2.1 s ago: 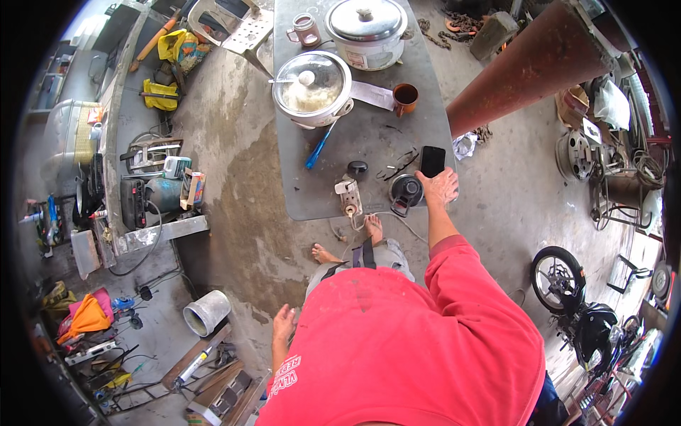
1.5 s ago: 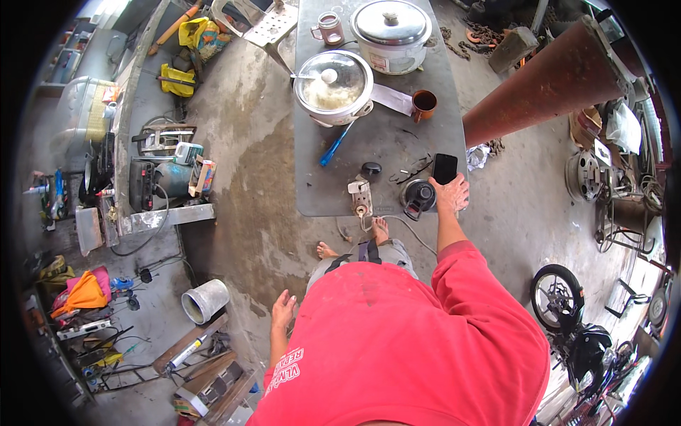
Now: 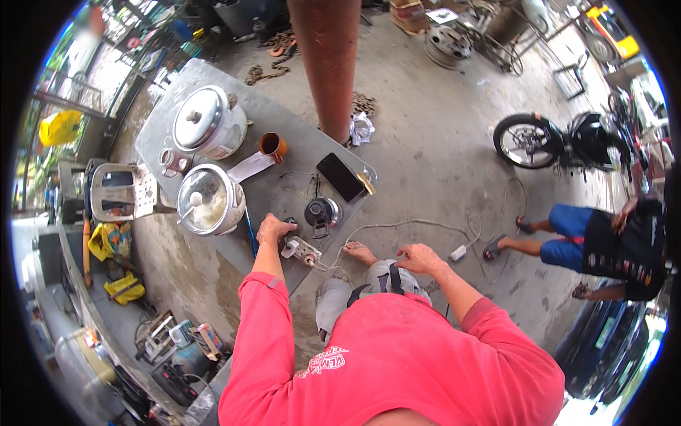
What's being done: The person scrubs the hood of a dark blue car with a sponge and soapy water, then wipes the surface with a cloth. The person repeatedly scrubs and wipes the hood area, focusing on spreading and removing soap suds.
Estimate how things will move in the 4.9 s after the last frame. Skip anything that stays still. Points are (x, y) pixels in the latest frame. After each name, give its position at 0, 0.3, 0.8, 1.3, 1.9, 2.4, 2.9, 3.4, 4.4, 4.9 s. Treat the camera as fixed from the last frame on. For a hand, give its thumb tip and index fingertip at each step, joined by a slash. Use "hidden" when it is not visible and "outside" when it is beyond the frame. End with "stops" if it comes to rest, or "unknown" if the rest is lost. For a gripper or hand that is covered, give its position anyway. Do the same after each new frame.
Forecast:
black earbud case: (289, 224) (301, 214) (302, 229) (297, 239) (287, 258) (278, 256) (278, 263) (282, 280) (283, 272) (283, 268)
left hand: (295, 226)/(274, 222) (297, 223)/(294, 216) (293, 234)/(292, 228) (282, 252)/(285, 235) (282, 261)/(284, 242) (274, 267)/(275, 245) (273, 266)/(279, 254) (283, 288)/(282, 280) (293, 285)/(287, 275) (284, 275)/(281, 265)
right hand: (396, 266)/(400, 255) (351, 275)/(353, 268) (314, 241)/(312, 241) (303, 249)/(301, 234) (296, 264)/(293, 249) (283, 266)/(278, 256) (278, 270)/(273, 261) (280, 283)/(272, 277) (278, 271)/(280, 269) (284, 279)/(275, 260)

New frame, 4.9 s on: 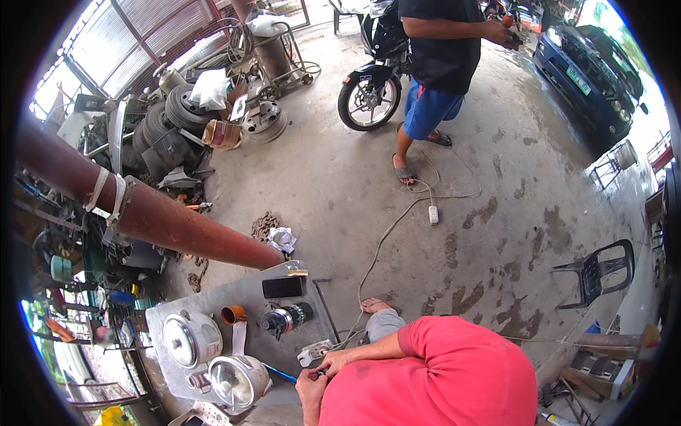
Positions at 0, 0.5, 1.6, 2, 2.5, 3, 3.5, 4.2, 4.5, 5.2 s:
black earbud case: (317, 373) (322, 372) (327, 374) (329, 376) (332, 375) (336, 375) (333, 375) (312, 372) (303, 368) (300, 367)
left hand: (321, 376)/(315, 372) (325, 374)/(319, 374) (336, 375)/(329, 371) (338, 376)/(331, 374) (352, 373)/(335, 377) (337, 375)/(331, 371) (332, 384)/(323, 369) (305, 379)/(301, 370) (301, 378)/(296, 371) (291, 385)/(279, 373)
right hand: (326, 378)/(310, 373) (326, 383)/(319, 378) (328, 376)/(333, 377) (331, 378)/(334, 379) (333, 377)/(338, 374) (339, 377)/(342, 373) (337, 372)/(327, 375) (315, 367)/(302, 368) (308, 364)/(295, 361) (305, 364)/(291, 359)

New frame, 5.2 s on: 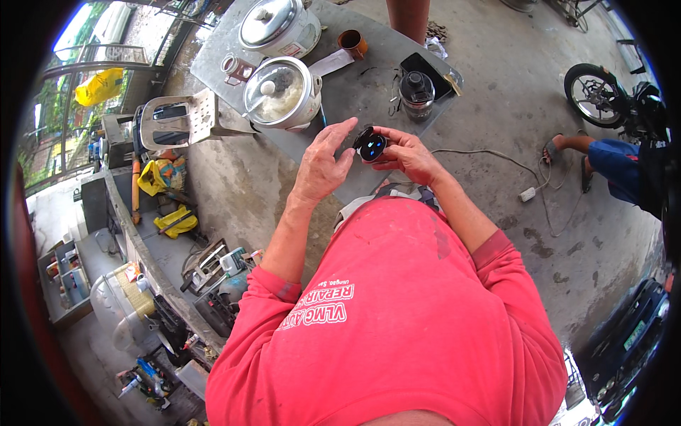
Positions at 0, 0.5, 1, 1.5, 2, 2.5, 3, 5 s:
black earbud case: (370, 145) (378, 149) (384, 149) (388, 149) (405, 172) (405, 160) (406, 140) (370, 124)
white charger plug: (368, 147) (368, 147) (368, 147) (368, 147) (368, 147) (368, 147) (364, 122) (344, 110)
left hand: (350, 150)/(356, 127) (357, 149)/(364, 140) (358, 145)/(364, 135) (371, 152)/(379, 144) (359, 165)/(345, 147) (376, 150)/(365, 146) (361, 130)/(356, 125) (396, 213)/(392, 214)
right hand: (381, 148)/(370, 130) (387, 154)/(377, 133) (393, 153)/(385, 132) (397, 149)/(387, 132) (404, 166)/(400, 158) (401, 153)/(401, 147) (403, 135)/(407, 131) (490, 215)/(492, 204)

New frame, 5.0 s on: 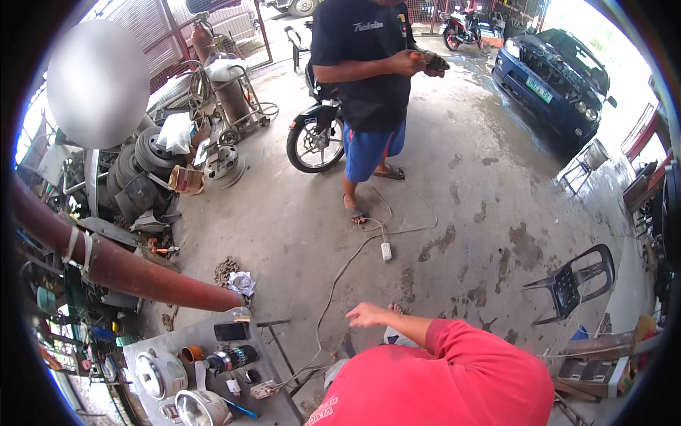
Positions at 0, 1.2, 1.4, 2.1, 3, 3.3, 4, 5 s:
left hand: (331, 392)/(332, 394) (361, 222)/(361, 223) (381, 211)/(382, 212) (440, 199)/(440, 201) (503, 157)/(501, 160) (514, 164)/(513, 167) (531, 111)/(531, 113) (560, 59)/(557, 57)
right hand: (351, 330)/(346, 321) (477, 304)/(479, 303) (500, 282)/(501, 283) (529, 213)/(531, 216) (565, 195)/(567, 200) (573, 170)/(576, 174) (571, 172)/(575, 182) (579, 92)/(584, 92)

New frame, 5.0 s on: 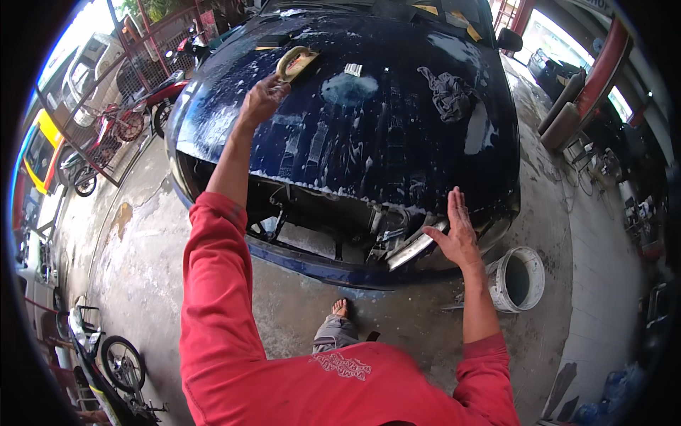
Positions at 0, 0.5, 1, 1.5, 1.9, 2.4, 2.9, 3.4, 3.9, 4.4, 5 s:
wooden sanding block with handle: (297, 64) (295, 60) (425, 188) (416, 179) (312, 138) (300, 169) (284, 170) (292, 105) (308, 66) (320, 62) (313, 69)
gray cloth: (448, 95) (448, 95) (438, 89) (425, 106) (445, 106) (412, 99) (447, 107) stops
left hand: (289, 92)/(280, 83) (286, 58)/(283, 53) (425, 187)/(405, 192) (410, 171)/(392, 183) (317, 126)/(294, 136) (301, 165)/(293, 143) (278, 161)/(271, 143) (294, 95)/(291, 80) (308, 51)/(305, 46) (319, 48)/(315, 43) (313, 53)/(308, 48)
right hand: (422, 232)/(454, 190) (354, 182)/(364, 142) (429, 103)/(441, 73) (425, 114)/(428, 97) (432, 118)/(446, 79) (401, 95)/(406, 82) (435, 115)/(443, 96) (440, 116)/(448, 99) stops

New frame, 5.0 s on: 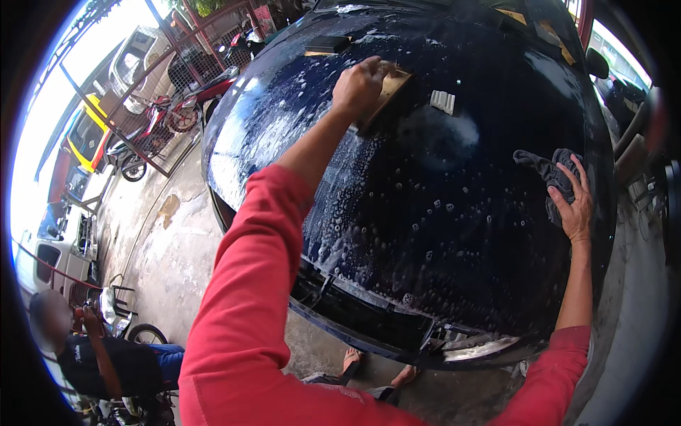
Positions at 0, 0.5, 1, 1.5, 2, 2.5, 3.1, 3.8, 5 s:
wooden sanding block with handle: (383, 95) (337, 159) (319, 202) (356, 134) (387, 65) (332, 171) stops
left hand: (382, 73)/(375, 64) (334, 150)/(332, 125) (313, 193)/(314, 164) (355, 117)/(356, 100) (391, 50)/(390, 47) (320, 173)/(319, 156) (337, 168)/(330, 161) stops
right hand: (552, 187)/(561, 165) (554, 185)/(561, 164) (554, 187)/(563, 166) (554, 187)/(563, 164) (560, 185)/(569, 165) (559, 167)/(573, 151) (399, 78)/(397, 68) (405, 84)/(404, 75) (511, 202)/(514, 184)

